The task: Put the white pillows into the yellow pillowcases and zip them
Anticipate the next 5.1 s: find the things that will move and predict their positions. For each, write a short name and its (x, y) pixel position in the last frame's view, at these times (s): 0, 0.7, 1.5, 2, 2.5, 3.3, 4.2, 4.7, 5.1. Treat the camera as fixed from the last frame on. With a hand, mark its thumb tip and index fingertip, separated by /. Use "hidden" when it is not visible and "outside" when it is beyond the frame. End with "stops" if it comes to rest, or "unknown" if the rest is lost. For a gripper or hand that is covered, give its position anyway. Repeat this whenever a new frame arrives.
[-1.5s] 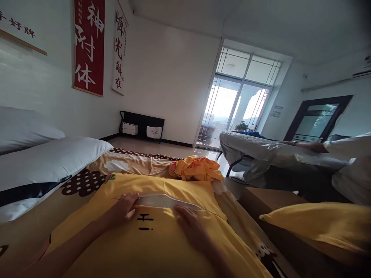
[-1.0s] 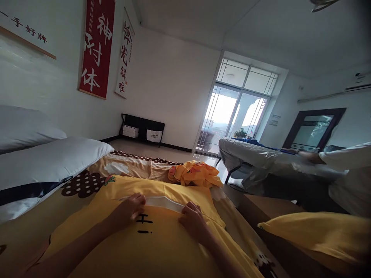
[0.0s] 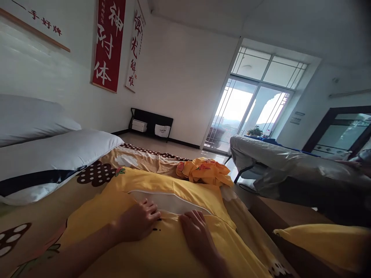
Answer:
pillow in yellow zippered pillowcase: (159, 226) (160, 228) (161, 218) stops
left hand: (155, 220)/(157, 219) (144, 209)/(153, 202) (156, 200)/(150, 203) (129, 192)/(133, 195) (123, 197)/(130, 199) (116, 196)/(119, 198) stops
right hand: (184, 217)/(178, 219) (202, 219)/(198, 221) (209, 217)/(206, 220) (216, 215)/(214, 220) (209, 219)/(203, 216) (208, 215)/(205, 214) (210, 213)/(210, 219) unknown

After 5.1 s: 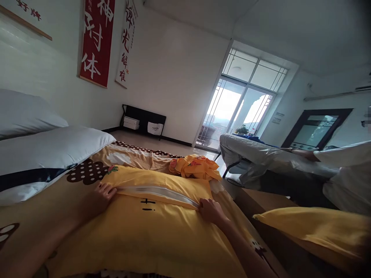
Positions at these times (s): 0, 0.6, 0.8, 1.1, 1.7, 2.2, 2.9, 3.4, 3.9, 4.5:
left hand: (110, 193)/(114, 193) (124, 181)/(119, 185) (122, 184)/(117, 181) unknown
right hand: (202, 206)/(201, 208) (179, 226)/(174, 209) (171, 224)/(167, 208) (134, 191)/(133, 194) (122, 198)/(119, 199) (121, 198)/(118, 201) (119, 201)/(114, 198) (118, 203)/(112, 203) (169, 205)/(165, 200) (210, 214)/(206, 213)

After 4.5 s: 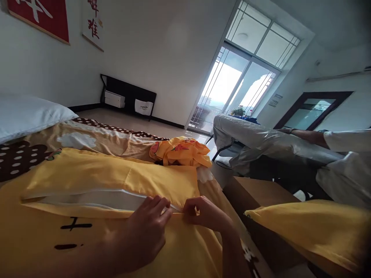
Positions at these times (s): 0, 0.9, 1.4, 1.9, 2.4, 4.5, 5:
pillow in yellow zippered pillowcase: (93, 233) (96, 239) (97, 236) (97, 234) (100, 228) (102, 235) (104, 233)
left hand: (162, 232)/(175, 217) (172, 249)/(179, 226) (171, 245)/(182, 231) (180, 251)/(180, 251) (173, 225)/(182, 232) unknown
right hand: (190, 221)/(184, 219) (181, 216)/(190, 223) (185, 214)/(184, 219) (190, 214)/(194, 222) (194, 214)/(193, 220) (193, 208)/(194, 214) (191, 215)/(190, 215)

